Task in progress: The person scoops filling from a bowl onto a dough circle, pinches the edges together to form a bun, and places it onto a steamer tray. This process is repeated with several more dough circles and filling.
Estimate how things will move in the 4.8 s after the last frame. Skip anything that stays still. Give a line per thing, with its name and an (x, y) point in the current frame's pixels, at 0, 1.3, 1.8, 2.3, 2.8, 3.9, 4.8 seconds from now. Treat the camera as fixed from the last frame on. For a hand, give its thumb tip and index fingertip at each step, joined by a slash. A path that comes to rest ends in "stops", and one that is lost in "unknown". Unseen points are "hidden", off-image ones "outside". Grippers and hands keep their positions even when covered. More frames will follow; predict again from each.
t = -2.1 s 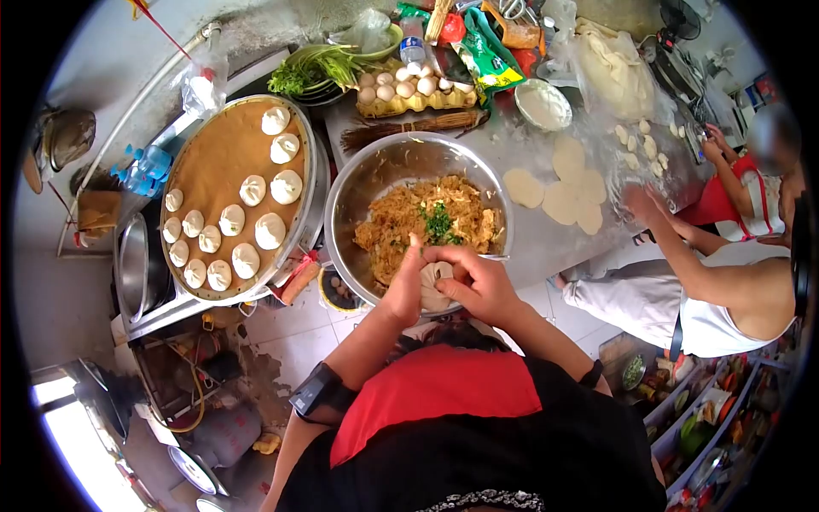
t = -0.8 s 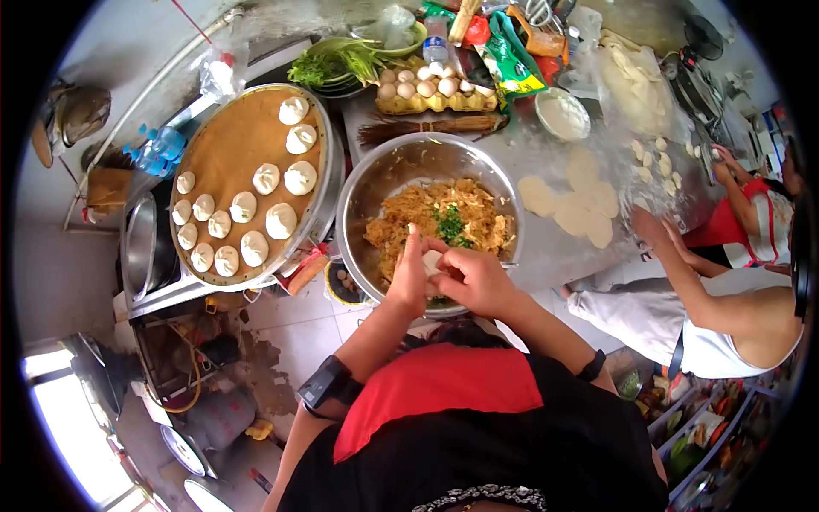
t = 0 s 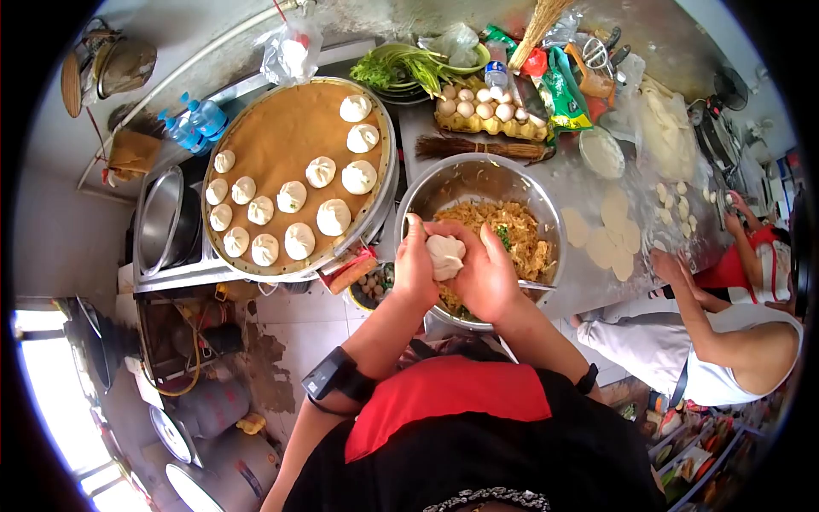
pleated white bun: (444, 256) (333, 140) stops
round dough wrapper: (622, 264) (622, 264) (622, 264) (622, 264) (618, 258) (533, 291) (427, 280)
metal spoon: (531, 284) (531, 284) (531, 284) (531, 284) (531, 284) hidden (511, 290)
left hand: (410, 216)/(443, 227) (337, 131)/(339, 127) (340, 153)/(340, 122) (314, 207)/(306, 187) (455, 310)/(439, 290) (515, 283)/(527, 270) (362, 278)/(413, 248)
right hand: (488, 224)/(443, 221) (533, 296)/(510, 280) (542, 308)/(521, 291) (614, 285)/(615, 287) (623, 256)/(629, 254) (547, 272)/(537, 277) (532, 303)/(534, 299)

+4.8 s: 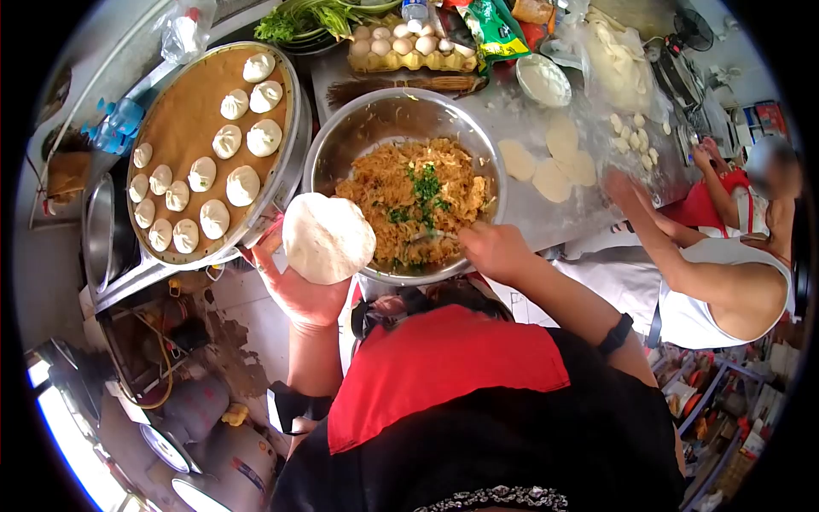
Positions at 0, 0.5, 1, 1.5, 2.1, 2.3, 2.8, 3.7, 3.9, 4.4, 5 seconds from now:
round dough wrapper: (328, 238) (333, 232) (325, 230) (376, 208) (363, 212) (359, 215) (355, 220) (389, 207) (397, 209) (410, 217) (402, 227)
metal spoon: (442, 236) (431, 256) (441, 249) (439, 206) (448, 235) (455, 240) (444, 256) (435, 192) (468, 207) (489, 199) (489, 206)
left hand: (251, 249)/(306, 203) (272, 235)/(314, 202) (272, 231)/(310, 200) (347, 193)/(376, 180) (332, 194)/(361, 180) (328, 196)/(355, 184) (322, 205)/(350, 190) (370, 198)/(393, 180) (407, 224)/(404, 182) (410, 221)/(412, 191) (368, 219)/(393, 202)
right hand: (469, 248)/(470, 243) (457, 261)/(451, 260) (469, 258)/(468, 253) (469, 223)/(464, 218) (481, 248)/(477, 242) (484, 256)/(481, 252) (477, 260)/(468, 259) (474, 230)/(468, 214) (494, 234)/(489, 222) (515, 221)/(510, 210) (518, 213)/(515, 209)

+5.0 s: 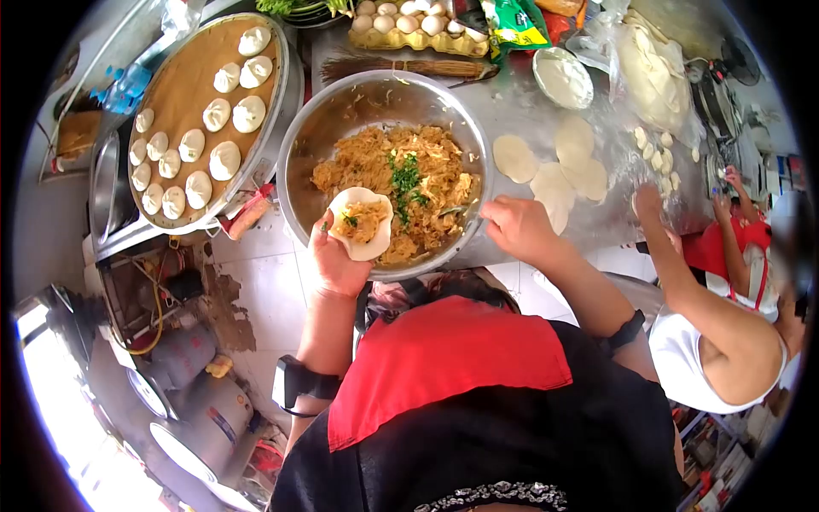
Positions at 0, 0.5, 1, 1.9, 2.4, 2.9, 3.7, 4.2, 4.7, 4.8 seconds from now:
round dough wrapper: (360, 223) (369, 220) (400, 207) (439, 237) (452, 248) (465, 242) (486, 216) (492, 227) (489, 210) (490, 213)
metal spoon: (463, 210) (454, 232) (437, 190) hidden hidden (471, 213) stops
left hand: (324, 212)/(355, 194) (333, 210)/(362, 193) (364, 196)/(395, 175) (449, 248)/(449, 209) (457, 254)/(467, 230) (463, 236)/(468, 215) (500, 228)/(497, 199) (491, 228)/(502, 223) (489, 209)/(496, 191) (490, 212)/(493, 186)
right hand: (493, 224)/(490, 219) (488, 232)/(483, 228) (482, 216)/(477, 206) (467, 221)/(463, 218) (471, 231)/(469, 226) (484, 231)/(484, 226) (517, 216)/(509, 213) (513, 225)/(514, 217) (514, 218)/(513, 212) (510, 214)/(510, 207)

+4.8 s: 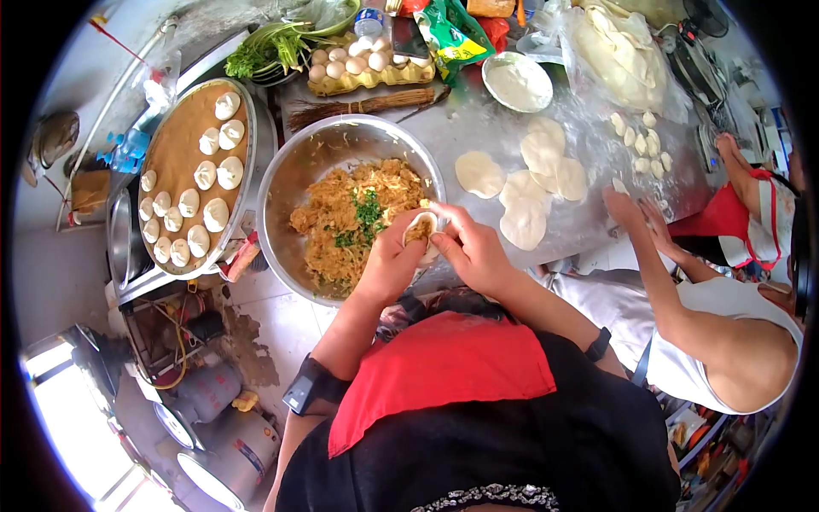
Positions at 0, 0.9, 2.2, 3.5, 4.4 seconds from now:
round dough wrapper: (421, 236) (419, 232) (413, 254) (299, 266) (185, 243)
left hand: (422, 235)/(425, 209) (412, 242)/(410, 216) (376, 217)/(424, 229) (263, 244)/(286, 243) (185, 257)/(179, 234)
right hand: (436, 234)/(439, 227) (424, 238)/(425, 230) (422, 267)/(422, 255) (289, 274)/(275, 235) (215, 254)/(219, 245)

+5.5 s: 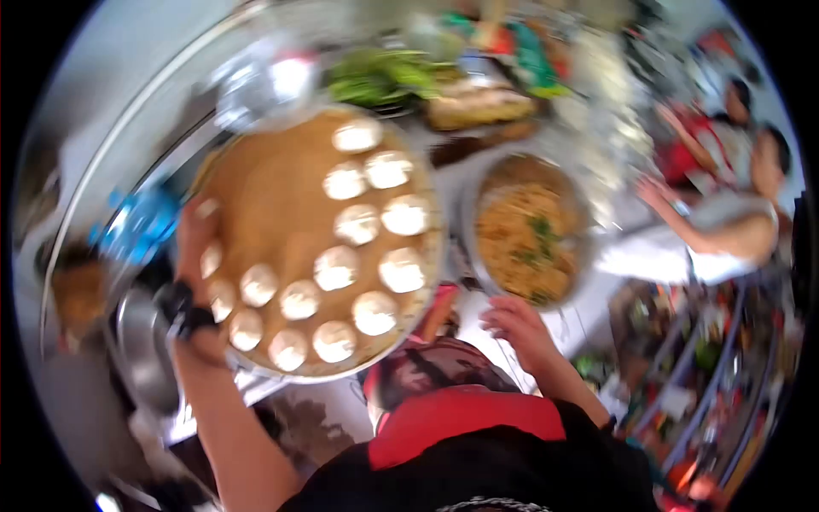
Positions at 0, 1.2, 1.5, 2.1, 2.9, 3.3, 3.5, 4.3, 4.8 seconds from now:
round dough wrapper: hidden (602, 205) (648, 202) (542, 269) (528, 281) (518, 289) stops
metal spoon: (587, 235) (587, 235) (583, 236) (576, 240) (567, 264) (562, 276) (583, 236) (559, 282) (572, 276)
left hand: (219, 211)/(210, 198) (510, 293)/(483, 272) (589, 227)/(588, 218) (527, 259)/(534, 239) (509, 273)/(519, 253) (498, 283)/(508, 261) stops
right hand: (498, 315)/(492, 303) (603, 204)/(605, 205) (654, 208)/(647, 201) (600, 239)/(600, 235) (570, 264)/(570, 262) (585, 279)/(584, 276) (605, 244)/(602, 242) (578, 282)/(576, 278) (586, 276)/(581, 270)

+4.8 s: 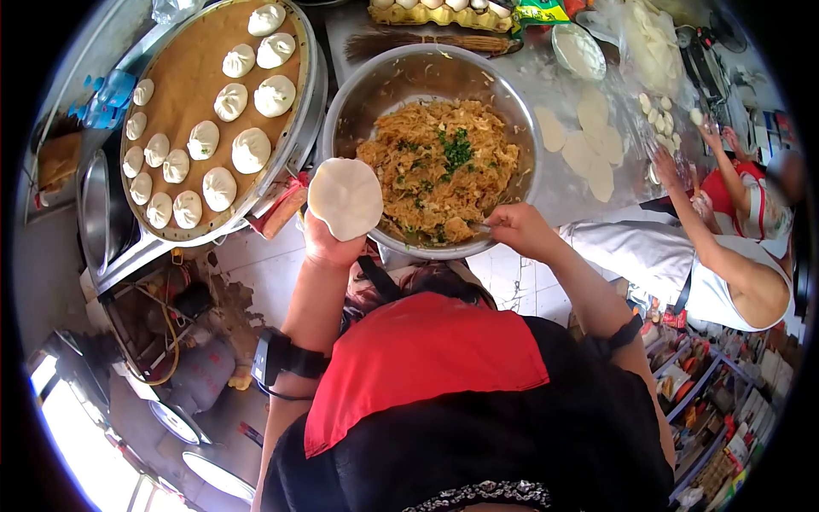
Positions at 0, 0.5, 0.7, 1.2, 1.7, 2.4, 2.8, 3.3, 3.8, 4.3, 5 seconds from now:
round dough wrapper: (346, 197) (414, 180) (417, 180) (405, 180) (403, 180) (384, 185) (375, 185) (365, 187) (389, 182) (414, 179) (374, 194)
metal spoon: (479, 227) (461, 178) (464, 166) (468, 168) (476, 151) (463, 233) (452, 236) (439, 235) (453, 174) (478, 153) (461, 231)
left hand: (317, 187)/(340, 166) (379, 158)/(413, 141) (387, 159)/(419, 140) (377, 161)/(405, 142) (372, 160)/(401, 143) (358, 168)/(381, 150) (347, 170)/(371, 149) (338, 173)/(360, 153) (364, 166)/(389, 148) (380, 153)/(417, 138) (370, 188)/(374, 160)
right hand: (492, 232)/(488, 223) (496, 208)/(492, 193) (502, 213)/(499, 200) (504, 223)/(503, 209) (505, 202)/(506, 181) (495, 254)/(490, 245) (487, 250)/(483, 246) (473, 248)/(468, 247) (482, 214)/(480, 201) (513, 210)/(514, 198) (482, 248)/(484, 245)

